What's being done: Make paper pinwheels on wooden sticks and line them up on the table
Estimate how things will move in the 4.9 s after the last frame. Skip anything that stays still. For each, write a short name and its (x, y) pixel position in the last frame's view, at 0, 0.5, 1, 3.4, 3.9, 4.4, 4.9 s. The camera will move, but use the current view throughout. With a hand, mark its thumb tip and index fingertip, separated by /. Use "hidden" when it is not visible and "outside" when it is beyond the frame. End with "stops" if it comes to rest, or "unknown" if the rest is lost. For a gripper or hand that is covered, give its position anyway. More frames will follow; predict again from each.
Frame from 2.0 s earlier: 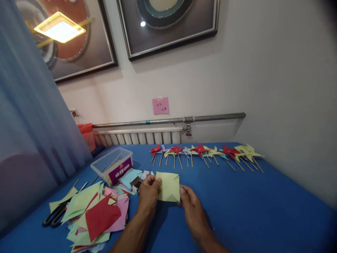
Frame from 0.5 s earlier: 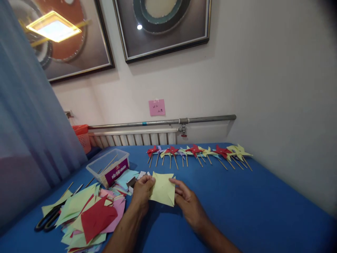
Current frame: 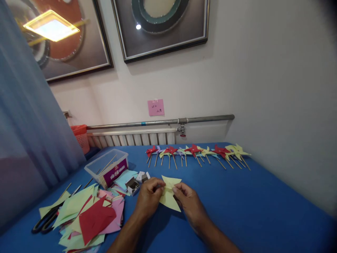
left hand: (162, 187)/(166, 187) (164, 189)/(168, 190) (169, 190)/(167, 192) (168, 189)/(160, 175) (169, 189)/(163, 177) (173, 192)/(169, 183) (173, 194)/(167, 186)

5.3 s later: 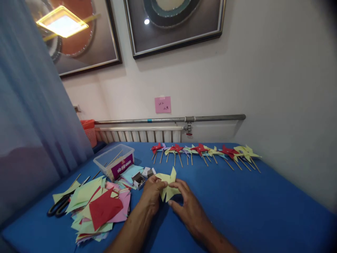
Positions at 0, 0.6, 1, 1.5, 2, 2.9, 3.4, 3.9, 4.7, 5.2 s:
yellow paper pinwheel sheet: (168, 186) (174, 188) (177, 191) stops
left hand: (168, 182)/(164, 178) (178, 190)/(172, 182) (181, 195)/(175, 186) (180, 194)/(175, 185) (178, 188)/(173, 187) (159, 180)/(161, 182) (138, 180)/(137, 180) (139, 177)/(140, 179) (140, 179)/(141, 182) (140, 175)/(143, 177)
right hand: (171, 201)/(167, 184) (175, 186)/(179, 174) (176, 191)/(178, 186) (176, 192)/(177, 189) (176, 192)/(179, 189) (175, 188)/(178, 189) stops

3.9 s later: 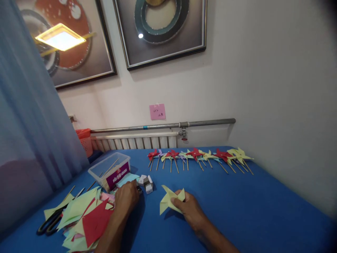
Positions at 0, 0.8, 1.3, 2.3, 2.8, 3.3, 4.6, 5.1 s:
left hand: (135, 185)/(136, 187) (135, 187)/(137, 190) (136, 183)/(139, 185) (167, 197)/(169, 198) (168, 197)/(171, 199) (167, 196)/(169, 198) (157, 184)/(158, 183) unknown

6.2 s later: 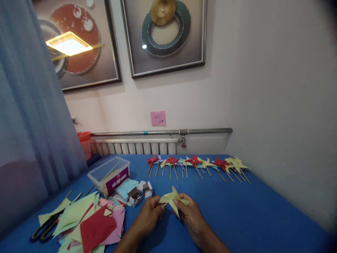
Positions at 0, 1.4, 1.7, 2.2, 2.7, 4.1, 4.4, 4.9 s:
yellow paper pinwheel sheet: (173, 200) (173, 198) (173, 198) (174, 197) (174, 198) (168, 190) (160, 185) (161, 185)
small metal pin: hidden hidden hidden hidden hidden (167, 190) (161, 185) (162, 185)
left hand: (165, 207)/(163, 211) (166, 204)/(161, 210) (165, 204)/(161, 211) (167, 206)/(165, 211) (168, 204)/(165, 211) (169, 201)/(163, 207) (164, 197)/(160, 204) (165, 196)/(161, 205)
right hand: (172, 197)/(173, 200) (173, 196)/(177, 199) (174, 196)/(178, 199) (174, 196)/(178, 199) (174, 195)/(178, 199) (177, 190)/(178, 193) (160, 214)/(164, 221) (162, 216)/(164, 221)

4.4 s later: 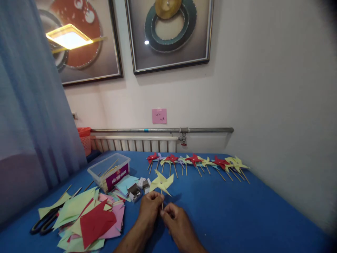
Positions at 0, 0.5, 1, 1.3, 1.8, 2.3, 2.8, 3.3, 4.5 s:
yellow paper pinwheel sheet: (162, 183) (162, 183) (182, 171) (212, 158) (208, 160) stops
red paper square: (96, 223) (96, 223) (96, 223) (96, 223) (96, 223) (96, 223) (96, 223) (87, 223) (108, 211)
wooden stick: (162, 201) (163, 201) (184, 184) (215, 170) (213, 169) stops
small metal pin: (162, 182) (162, 183) (182, 171) hidden hidden hidden hidden hidden hidden
left hand: (165, 194)/(161, 201) (166, 194)/(161, 202) (172, 204)/(165, 210) (172, 210)/(168, 215) (171, 213)/(170, 219) (173, 218)/(175, 216) (103, 235)/(108, 228) (80, 233)/(86, 229) (101, 212)/(103, 217)
right hand: (160, 211)/(164, 218) (162, 213)/(164, 218) (186, 192)/(185, 198) (218, 175)/(214, 177) (214, 173)/(214, 175) (174, 203)/(173, 210) (166, 208)/(166, 216) (167, 208)/(167, 215) (162, 212)/(162, 220)

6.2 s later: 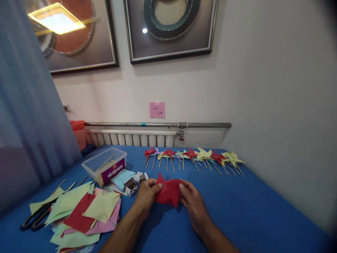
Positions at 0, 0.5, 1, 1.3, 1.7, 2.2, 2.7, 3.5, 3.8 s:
red paper square: (168, 192) (171, 185) (171, 196) (171, 197) (171, 198) (168, 200) stops
right hand: (179, 182)/(178, 182) (174, 188)/(170, 185) (173, 190)/(171, 188) (171, 192)/(172, 190) (172, 192)/(173, 185) (171, 195)/(168, 185) (171, 193)/(167, 191) (172, 192)/(168, 193) (174, 186)/(175, 192)

